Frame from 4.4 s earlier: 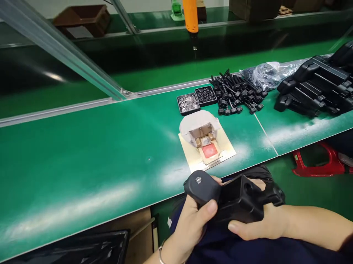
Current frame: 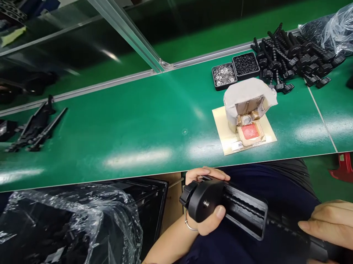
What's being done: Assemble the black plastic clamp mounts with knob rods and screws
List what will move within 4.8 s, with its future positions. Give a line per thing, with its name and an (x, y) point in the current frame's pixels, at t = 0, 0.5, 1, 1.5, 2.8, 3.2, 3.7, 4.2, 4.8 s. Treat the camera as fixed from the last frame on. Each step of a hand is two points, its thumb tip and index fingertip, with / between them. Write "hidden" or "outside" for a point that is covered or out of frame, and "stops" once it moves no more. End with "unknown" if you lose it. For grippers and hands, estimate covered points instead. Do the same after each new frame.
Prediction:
black plastic clamp mount: (226, 205) (231, 200) (229, 192) (229, 193) (229, 192) (230, 192) (230, 192) (231, 195) (233, 194)
left hand: (223, 208)/(210, 174) (231, 205)/(222, 182) (229, 194)/(223, 178) (230, 193)/(225, 177) stops

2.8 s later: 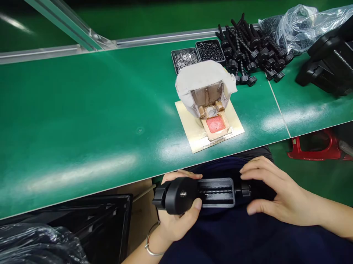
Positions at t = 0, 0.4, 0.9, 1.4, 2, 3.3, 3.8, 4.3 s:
black plastic clamp mount: (197, 195) (198, 195) (198, 195) (199, 198) (202, 196) (246, 187) (243, 145) (239, 104)
right hand: (246, 204)/(241, 184) (246, 203)/(241, 187) (245, 204)/(240, 187) (241, 202)/(239, 193) (240, 201)/(238, 191) (228, 198)/(216, 168) unknown

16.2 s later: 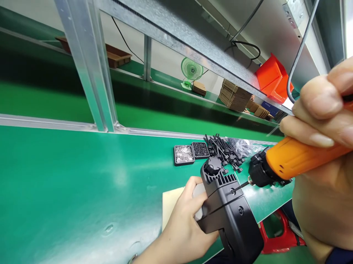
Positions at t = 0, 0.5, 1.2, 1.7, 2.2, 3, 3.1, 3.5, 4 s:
black plastic clamp mount: (229, 209) (224, 208) (220, 210) (219, 206) outside outside outside outside outside
orange electric screwdriver: hidden (317, 131) (218, 101) stops
left hand: (217, 219)/(227, 202) (217, 219)/(225, 202) (223, 230)/(222, 194) unknown

